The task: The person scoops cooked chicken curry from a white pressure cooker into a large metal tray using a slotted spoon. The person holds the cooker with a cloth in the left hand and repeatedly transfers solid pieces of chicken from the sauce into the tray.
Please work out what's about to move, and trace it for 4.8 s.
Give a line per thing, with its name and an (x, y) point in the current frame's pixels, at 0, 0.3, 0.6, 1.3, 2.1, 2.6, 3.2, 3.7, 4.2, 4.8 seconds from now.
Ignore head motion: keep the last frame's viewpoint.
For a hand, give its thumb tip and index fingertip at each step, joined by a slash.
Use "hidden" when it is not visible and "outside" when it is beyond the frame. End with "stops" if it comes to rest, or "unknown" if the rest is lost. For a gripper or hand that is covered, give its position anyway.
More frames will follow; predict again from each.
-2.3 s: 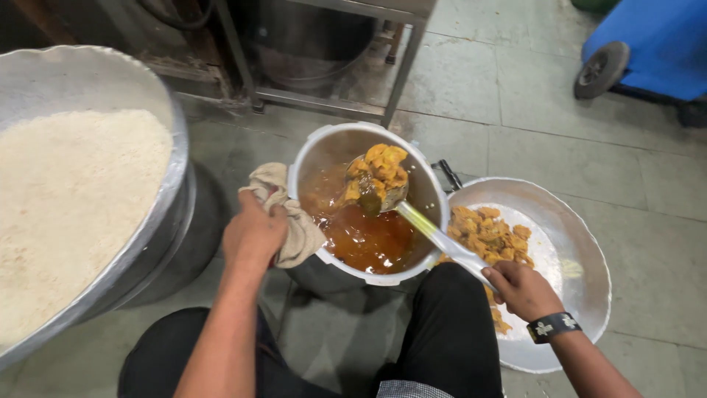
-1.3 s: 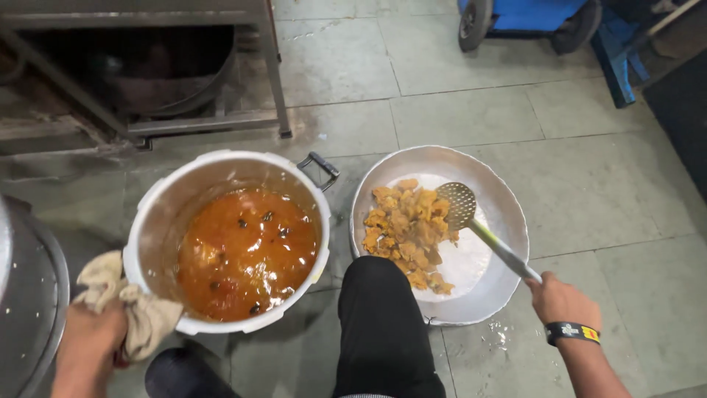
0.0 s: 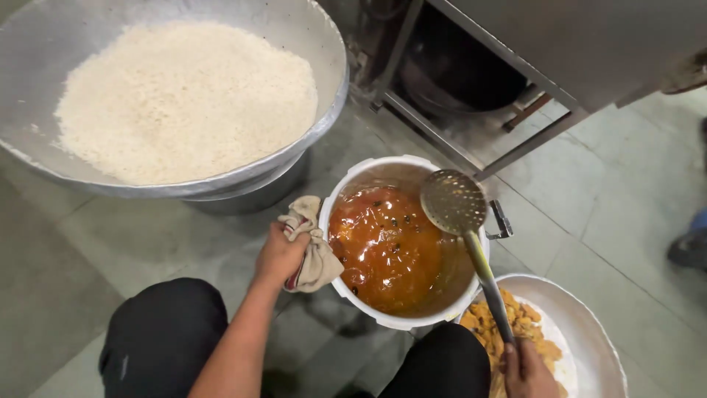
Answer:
metal slotted spoon: (475, 252) (446, 246) (424, 230) (388, 246) (387, 261) (390, 269) (400, 275) (409, 282) (480, 323) (516, 349)
beige cloth: (310, 245) (314, 246) (324, 239) (334, 220) (323, 213) (324, 213) (320, 211) (317, 213) stops
left hand: (307, 234)/(285, 226) (309, 237)/(288, 228) (319, 231)/(301, 219) (329, 209)/(320, 202) (320, 204)/(310, 184) (320, 205)/(311, 187) (316, 202)/(309, 188) (313, 202)/(306, 191) stops
right hand: (507, 346)/(510, 347) (509, 324)/(517, 321) (481, 279)/(486, 279) (420, 263)/(425, 269) (423, 289)/(434, 295) (421, 327)/(432, 335) (409, 359)/(411, 382) (407, 363)/(404, 381) outside outside

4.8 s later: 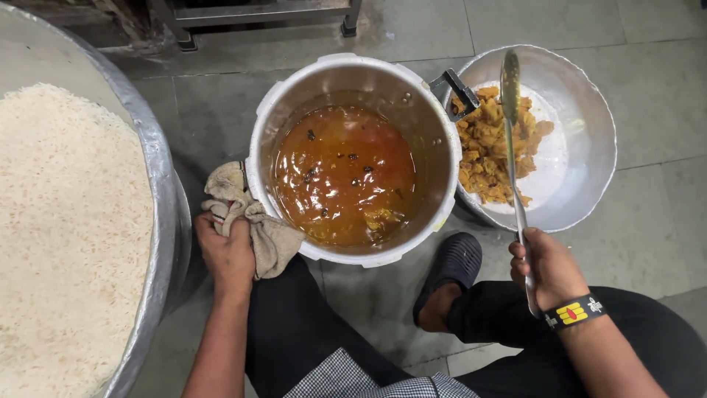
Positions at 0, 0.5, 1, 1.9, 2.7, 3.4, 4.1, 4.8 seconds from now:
metal slotted spoon: (510, 155) (493, 147) (384, 121) (373, 127) (353, 187) (361, 197) (365, 197) (379, 201)
right hand: (527, 232)/(525, 239) (523, 236)/(515, 243) (489, 154)/(486, 147) (398, 117)/(409, 119) (379, 185)/(402, 179) (419, 199)/(440, 194) (440, 222)/(454, 227) (442, 228)/(454, 241)

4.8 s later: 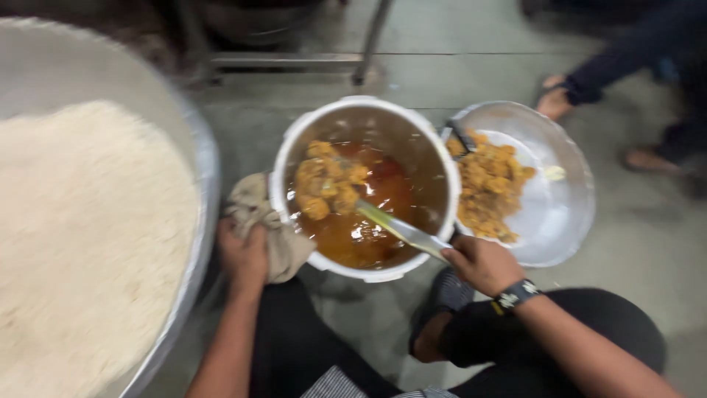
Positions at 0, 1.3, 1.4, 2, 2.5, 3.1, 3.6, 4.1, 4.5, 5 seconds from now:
metal slotted spoon: (387, 221) (392, 216) (393, 215) (390, 217) (388, 215) (429, 195) (557, 183) (568, 210) (625, 142) (455, 125)
right hand: (445, 249)/(456, 262) (448, 270)/(455, 279) (448, 271)/(456, 281) (448, 277)/(457, 286) (446, 274)/(458, 289) (487, 263)/(493, 277) (593, 238)/(592, 250) (603, 247)/(614, 250) (651, 218)/(666, 223) (563, 168)/(565, 168)

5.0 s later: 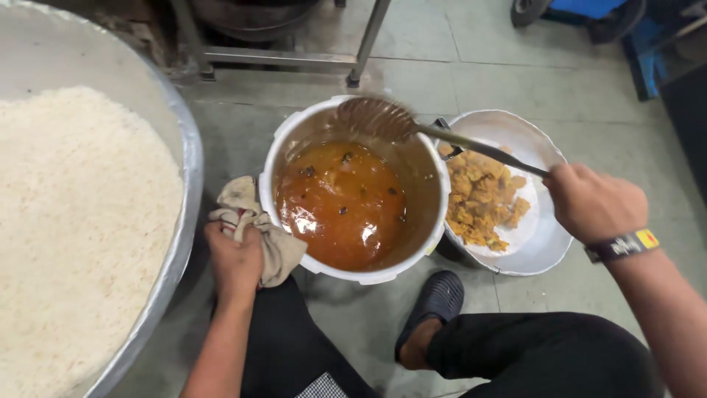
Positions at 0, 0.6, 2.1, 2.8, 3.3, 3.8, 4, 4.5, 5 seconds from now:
metal slotted spoon: (447, 136) (376, 154) (353, 206) (366, 213) (378, 201) (381, 190) (379, 189) (380, 194) (375, 211)
right hand: (551, 181)/(554, 181) (410, 160)/(414, 157) (407, 205)/(434, 205) (439, 239)/(449, 247) (443, 228)/(452, 241) (441, 209)/(452, 219) (441, 210)/(450, 219) (449, 233)/(458, 245) (431, 274)/(438, 275)

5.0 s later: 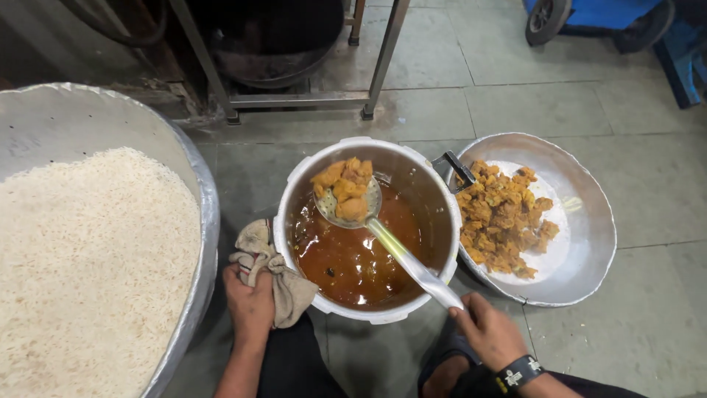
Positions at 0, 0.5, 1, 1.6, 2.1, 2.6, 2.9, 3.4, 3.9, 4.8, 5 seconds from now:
metal slotted spoon: (392, 245) (390, 253) (389, 260) (386, 262) (386, 260) (386, 260) (386, 260) (385, 258) (385, 257) (397, 251) (421, 232)
right hand: (452, 310)/(460, 310) (445, 338)/(443, 332) (442, 344)/(439, 341) (442, 343)/(441, 342) (442, 341)/(440, 339) (441, 338)/(440, 339) (439, 338)/(439, 339) (439, 336)/(438, 337) (438, 336)/(438, 336) (447, 332)/(449, 330) (461, 317)/(463, 315)

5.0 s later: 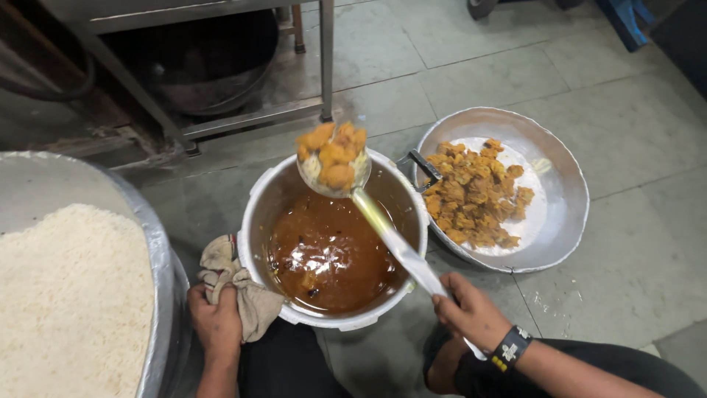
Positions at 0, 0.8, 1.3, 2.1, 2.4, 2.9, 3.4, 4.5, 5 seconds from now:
metal slotted spoon: (381, 224) (469, 196) (448, 164) (331, 175) (331, 179) (341, 208) (347, 233) (342, 244) (348, 246)
white-rimmed pressure cooker: (334, 238) (329, 231) (330, 229) (326, 226) (322, 228) (325, 232) (333, 222) (338, 227) (337, 226)
beige cloth: (237, 286) (240, 283) (241, 282) (254, 291) (255, 289) (261, 292) (260, 288) stops
left hand: (228, 286)/(214, 285) (230, 280)/(219, 282) (230, 281)/(219, 283) (243, 292)/(220, 292) (245, 290)/(220, 293) (248, 293)/(221, 292) (248, 291)/(222, 290) (249, 291)/(227, 289) (250, 286)/(229, 284)
right hand: (435, 299)/(438, 297) (479, 243)/(483, 252) (484, 234)/(483, 239) (394, 154)/(391, 153) (358, 168)/(363, 165) (365, 187)/(368, 181) (373, 209)/(374, 205) (390, 230)/(412, 214) (406, 238)/(427, 234)

